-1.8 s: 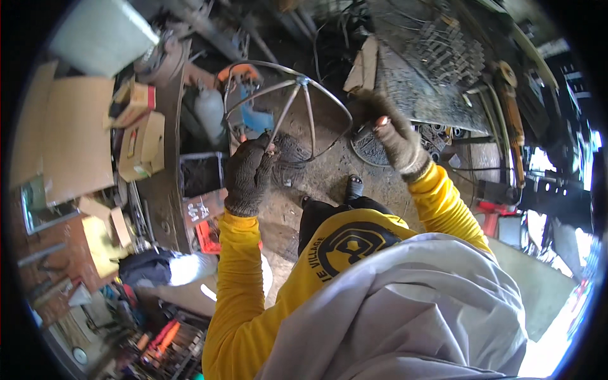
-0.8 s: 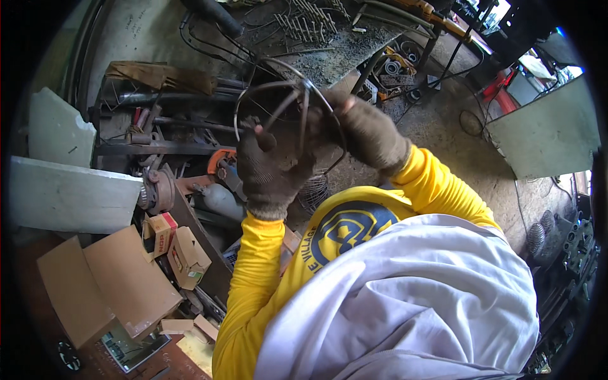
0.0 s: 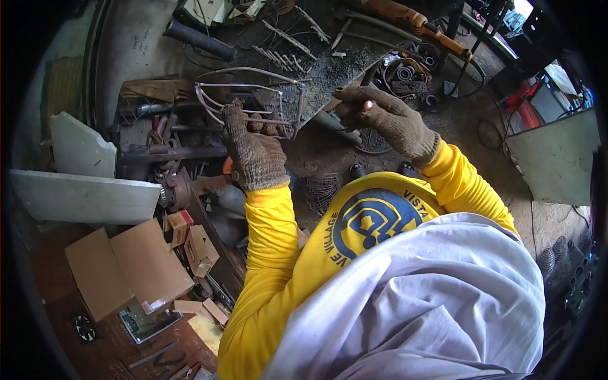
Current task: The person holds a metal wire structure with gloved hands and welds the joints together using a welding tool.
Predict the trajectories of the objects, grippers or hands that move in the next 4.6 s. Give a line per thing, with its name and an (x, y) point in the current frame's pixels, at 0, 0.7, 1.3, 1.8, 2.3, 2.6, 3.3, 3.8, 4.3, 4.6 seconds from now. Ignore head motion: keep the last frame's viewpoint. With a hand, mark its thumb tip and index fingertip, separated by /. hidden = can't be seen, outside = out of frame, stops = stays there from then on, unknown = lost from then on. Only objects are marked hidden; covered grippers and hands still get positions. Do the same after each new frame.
domed metal wire frame: (251, 103) (265, 86) (266, 70) (277, 78) (279, 87) (277, 91) (256, 106) (255, 106) (263, 67) (260, 61)
T-shaped metal chipping hammer: (366, 40) (366, 40) (366, 40) (366, 40) (366, 40) (366, 40) (366, 40) (367, 35) (363, 18) outside
left hand: (228, 106)/(239, 107) (261, 99)/(234, 97) (258, 87)/(223, 86) (258, 99)/(234, 90) (253, 109)/(235, 99) (259, 116)/(231, 103) (269, 129)/(219, 111) (269, 135)/(228, 111) (286, 115)/(282, 90) (280, 110)/(275, 87)
right hand: (366, 105)/(340, 97) (329, 92)/(326, 97) (339, 91)/(333, 89) (351, 90)/(343, 82) (351, 101)/(343, 93) (346, 109)/(343, 109) (332, 109)/(338, 95) (394, 44)/(394, 39) (381, 36)/(380, 37) (334, 8)/(337, 5)

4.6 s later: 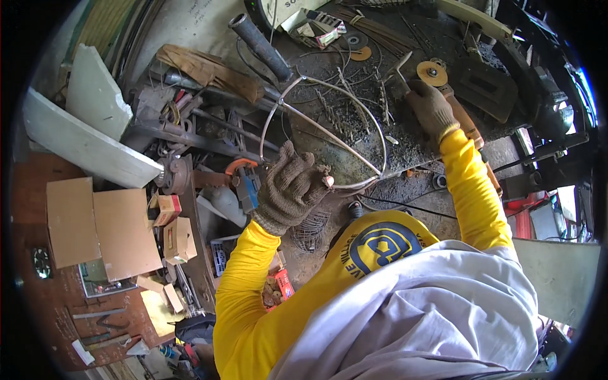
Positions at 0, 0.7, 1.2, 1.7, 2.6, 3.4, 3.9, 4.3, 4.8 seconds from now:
domed metal wire frame: (323, 131) (313, 138) (332, 132) (351, 148) (332, 154) (350, 169) (335, 148) (340, 150) (329, 152)
T-shaped metal chipping hammer: (403, 78) (392, 67) (393, 87) stops
left hand: (320, 186)/(330, 175) (305, 195)/(309, 186) (313, 173)/(322, 170) (337, 159)/(325, 136) (335, 176)/(324, 159) (332, 141)/(326, 129) (353, 171)/(346, 158) (362, 180)/(358, 166) (343, 177)/(335, 165)
right hand: (409, 94)/(411, 87) (397, 74)/(401, 65) (392, 115)/(373, 107) (400, 152)/(377, 144) (388, 160)/(374, 164) (390, 155)/(375, 145) (392, 164)/(386, 152) (400, 169)/(394, 157) (414, 158)/(419, 147)

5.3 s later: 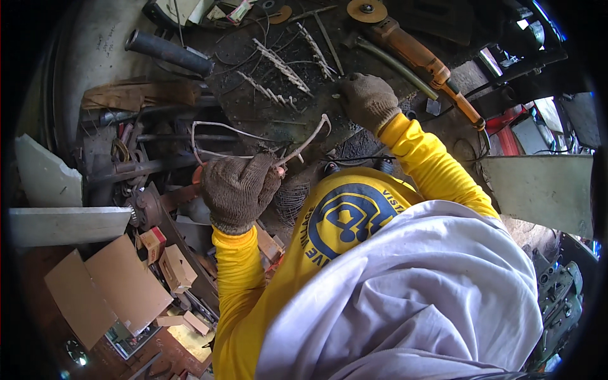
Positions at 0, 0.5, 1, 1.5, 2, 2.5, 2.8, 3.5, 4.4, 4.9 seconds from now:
domed metal wire frame: (261, 144) (255, 152) (253, 163) (248, 162) (253, 160) (221, 181) (231, 193) (232, 189) (231, 203) (234, 194)
long thin welding rod: (274, 122) (274, 122) (274, 122) (274, 122) (274, 122) (274, 122) (263, 119) (353, 49) (371, 61) (371, 61)
small white chalk piece: (339, 95) (347, 88) (356, 81) (365, 73) stops
left hand: (280, 168)/(268, 158) (275, 178)/(259, 167) (280, 194)/(266, 185) (277, 193)/(260, 184) (283, 199)/(268, 189) (210, 205)/(196, 198) (213, 211)/(201, 207) (212, 206)/(199, 201) (221, 217)/(210, 215) (219, 213)/(210, 210)
right hand: (343, 96)/(344, 89) (349, 55)/(349, 46) (305, 54)/(302, 50) outside (231, 10)/outside (291, 134)/(286, 125) (290, 125)/(290, 122) (353, 78)/(348, 59) (259, 118)/(262, 117) (250, 120)/(247, 107)

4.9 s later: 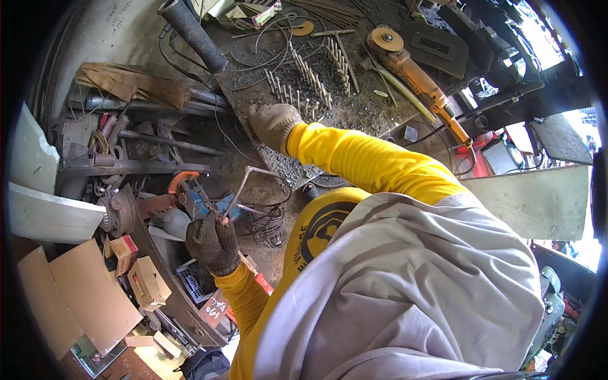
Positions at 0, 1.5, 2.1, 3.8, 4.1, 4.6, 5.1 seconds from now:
domed metal wire frame: (242, 195) (269, 180) (267, 182) hidden hidden hidden hidden
short bent metal rod: hidden hidden hidden (326, 199) (322, 198) (338, 206) (361, 216)
left hand: (224, 215)/(212, 211) (240, 194)/(227, 185) (236, 191)/(224, 181) (206, 132)/(192, 127) (202, 134)/(187, 129) (197, 136)/(181, 132) (210, 121)/(198, 112)
right hand: (259, 123)/(256, 110) (366, 74)/(366, 63) (394, 129)/(399, 109) (328, 207)/(328, 205) (325, 200)/(323, 200) (320, 206)/(318, 206) (352, 228)/(351, 230)

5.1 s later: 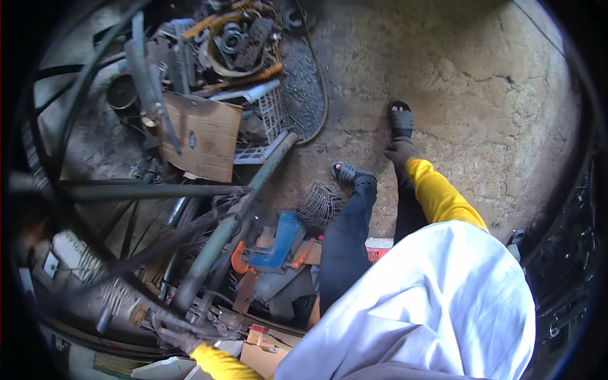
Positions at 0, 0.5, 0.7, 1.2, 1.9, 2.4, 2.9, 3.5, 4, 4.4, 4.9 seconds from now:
domed metal wire frame: hidden (216, 274) (219, 266) (216, 272) (198, 293) (172, 300) (134, 296) (118, 258) (124, 265) stops
short bent metal rod: (364, 158) (403, 188) (215, 330) (65, 221) hidden hidden hidden hidden hidden hidden hidden
left hand: (164, 317)/(159, 314) (176, 289)/(173, 287) (175, 283)/(174, 281) (171, 286)/(168, 278) (166, 320)/(162, 311) (152, 336)/(159, 329) (105, 325)/(115, 318) (102, 295)/(92, 293) (152, 310)/(141, 307) (155, 303)/(146, 305) (156, 306)/(149, 305)
right hand: (387, 151)/(390, 150) (406, 193)/(404, 183) (228, 336)/(206, 330) (79, 237)/(76, 211) (196, 317)/(177, 287) (206, 351)/(162, 338) (165, 337)/(144, 315) (138, 282)/(134, 265) (107, 242)/(105, 225) (99, 233)/(96, 219) (86, 236)/(85, 225)

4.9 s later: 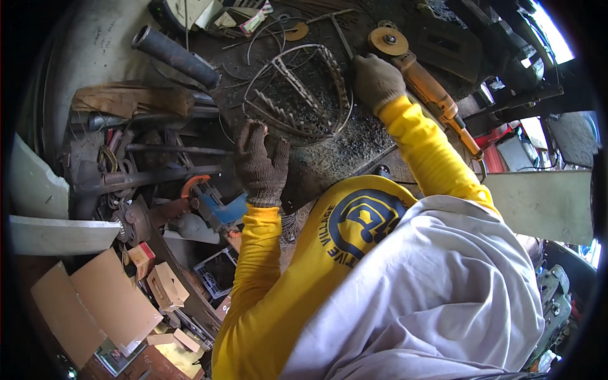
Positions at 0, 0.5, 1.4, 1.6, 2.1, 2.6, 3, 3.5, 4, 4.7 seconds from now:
domed metal wire frame: (297, 93) (298, 96) (301, 94) (301, 87) (310, 94) (309, 92) (312, 95) (309, 96) (309, 95) (315, 98)
left hand: (284, 140)/(262, 126) (260, 112)/(240, 102) (255, 84)/(251, 79) (251, 83)/(247, 78) (267, 82)/(261, 75) (268, 81)/(262, 74) (267, 81)/(262, 74) (295, 133)/(266, 116) (310, 140)/(281, 114) (264, 96)/(262, 93)
right hand: (359, 70)/(358, 64) (338, 136)/(347, 106) (338, 133)/(350, 106) (338, 130)/(349, 103) (347, 133)/(353, 107) (345, 133)/(353, 104) (344, 134)/(355, 104) (347, 137)/(359, 99) (347, 137)/(358, 98) (353, 140)/(364, 99)

